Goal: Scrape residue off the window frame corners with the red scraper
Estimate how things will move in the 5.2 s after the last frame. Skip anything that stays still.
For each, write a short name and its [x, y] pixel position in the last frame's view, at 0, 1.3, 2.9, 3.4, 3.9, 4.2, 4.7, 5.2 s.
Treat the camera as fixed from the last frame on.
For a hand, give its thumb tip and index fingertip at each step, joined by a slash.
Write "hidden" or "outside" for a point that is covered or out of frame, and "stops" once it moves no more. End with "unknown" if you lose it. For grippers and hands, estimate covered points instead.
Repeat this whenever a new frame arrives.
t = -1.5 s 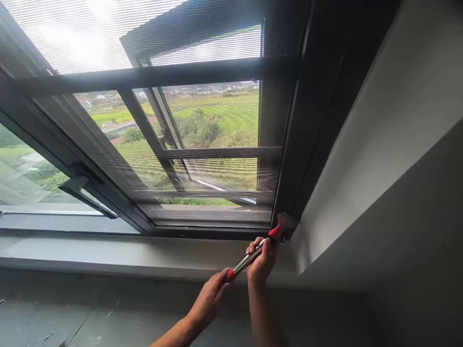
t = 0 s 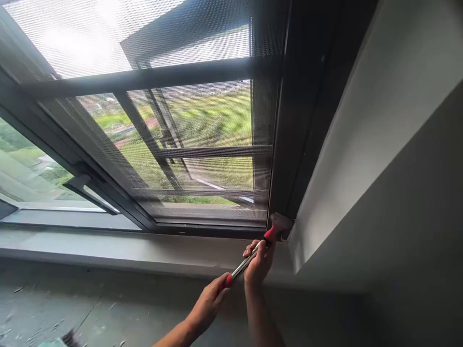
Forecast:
red-handled scraper: [242, 265] [217, 301] [211, 295] [216, 296] [219, 298] [216, 296] [230, 312] [236, 281]
left hand: [229, 289]/[233, 276] [196, 343]/[202, 322] [189, 339]/[198, 316] [196, 342]/[205, 319] [197, 345]/[205, 323] [197, 337]/[206, 316] outside [210, 318]/[217, 307]
right hand: [265, 242]/[264, 236] [291, 224]/[292, 231] [292, 219]/[295, 232] unknown

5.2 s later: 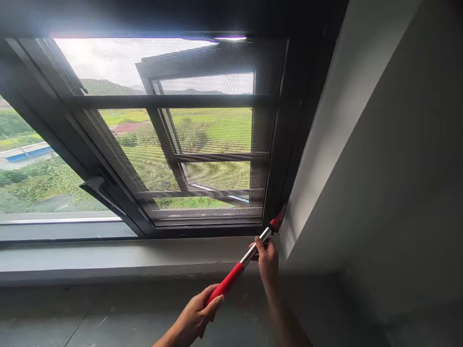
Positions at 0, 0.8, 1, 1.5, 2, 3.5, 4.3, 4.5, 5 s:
red-handled scraper: [242, 263] [240, 262] [238, 261] [236, 253] [236, 248] [240, 265] [238, 276] [235, 274] [236, 271]
left hand: [223, 294]/[224, 291] [219, 288]/[222, 286] [219, 286]/[222, 285] [216, 279]/[219, 277] [214, 275]/[216, 273] [223, 290]/[222, 294] [225, 297]/[220, 306] [222, 298]/[217, 308] [220, 296]/[214, 304]
right hand: [258, 237]/[256, 243] [256, 234]/[254, 241] [255, 233]/[255, 239] [255, 227]/[254, 230] [256, 221]/[254, 225] [254, 243]/[256, 250] [253, 250]/[255, 255] stops

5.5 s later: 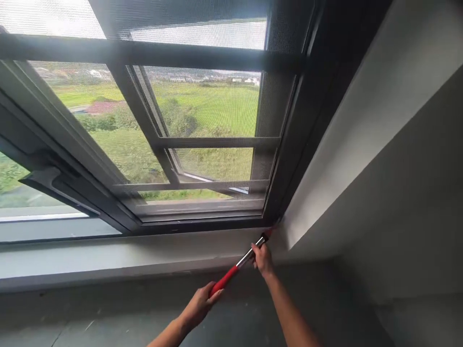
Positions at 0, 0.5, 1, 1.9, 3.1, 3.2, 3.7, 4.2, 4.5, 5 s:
red-handled scraper: [238, 266] [241, 264] [229, 296] [234, 263] [245, 263] [247, 265] [243, 278] [240, 270] [236, 265] [237, 262]
right hand: [255, 241]/[257, 247] [254, 241]/[257, 248] [248, 270]/[249, 267] [255, 238]/[257, 243] [260, 238]/[262, 244] [264, 241]/[265, 246] [258, 250]/[260, 252] [257, 243]/[258, 247] [256, 239]/[257, 245] [255, 238]/[255, 242]

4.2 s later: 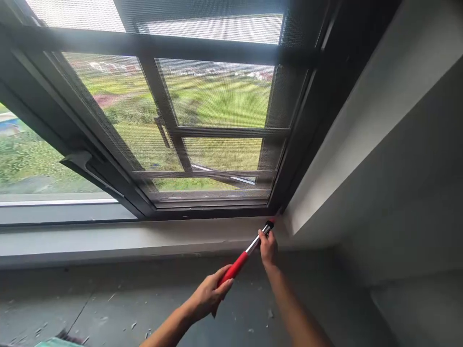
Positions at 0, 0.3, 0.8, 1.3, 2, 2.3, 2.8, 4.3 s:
red-handled scraper: [247, 253] [243, 248] [244, 245] [252, 243] [243, 245] [248, 242] [249, 243] [245, 243]
left hand: [235, 279]/[236, 267] [231, 271]/[233, 262] [230, 267]/[232, 257] [233, 266]/[235, 256] [229, 265]/[232, 256] [231, 265]/[233, 257] [235, 264]/[236, 256] [230, 264]/[233, 257]

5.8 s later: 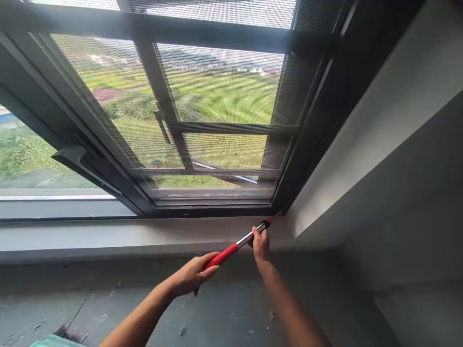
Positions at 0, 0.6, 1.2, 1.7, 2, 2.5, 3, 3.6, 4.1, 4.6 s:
red-handled scraper: [237, 245] [247, 256] [245, 256] [244, 251] [246, 250] [247, 249] [262, 257] [273, 270] [277, 273] [284, 293]
left hand: [221, 266]/[224, 259] [225, 283]/[231, 272] [230, 289]/[234, 274] [229, 281]/[233, 269] [231, 279]/[234, 266] [232, 276]/[234, 266] [253, 299]/[252, 284] [278, 322]/[268, 296] [282, 333]/[269, 298] outside/[282, 334]
right hand: [255, 225]/[257, 230] [264, 237]/[265, 238] [257, 233]/[261, 235] [258, 229]/[260, 232] [259, 229]/[261, 232] [260, 227]/[263, 232] [270, 234]/[272, 237] [275, 238]/[275, 243] [276, 240]/[276, 243] [281, 251]/[283, 255]

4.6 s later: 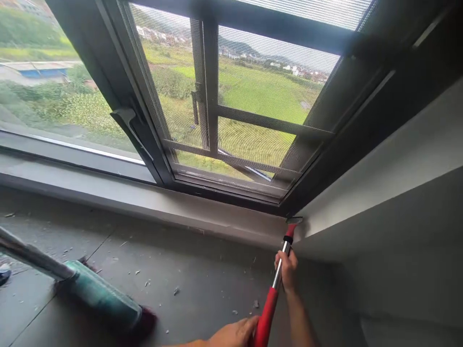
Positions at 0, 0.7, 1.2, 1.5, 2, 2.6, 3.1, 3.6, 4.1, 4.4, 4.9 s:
red-handled scraper: [274, 288] [281, 281] [296, 283] [293, 281] [294, 276] [290, 278] [292, 281] [290, 275] [290, 276] [283, 277] [290, 286]
left hand: outside/[263, 323] outside/[279, 321] unknown
right hand: [279, 251]/[280, 255] [281, 241]/[283, 249] [289, 242]/[293, 252] [285, 240]/[288, 249] [288, 237]/[290, 245] [284, 239]/[287, 248] [283, 241]/[286, 250] [286, 239]/[287, 248] [285, 239]/[287, 247] [279, 239]/[282, 247] [285, 244]/[289, 252]

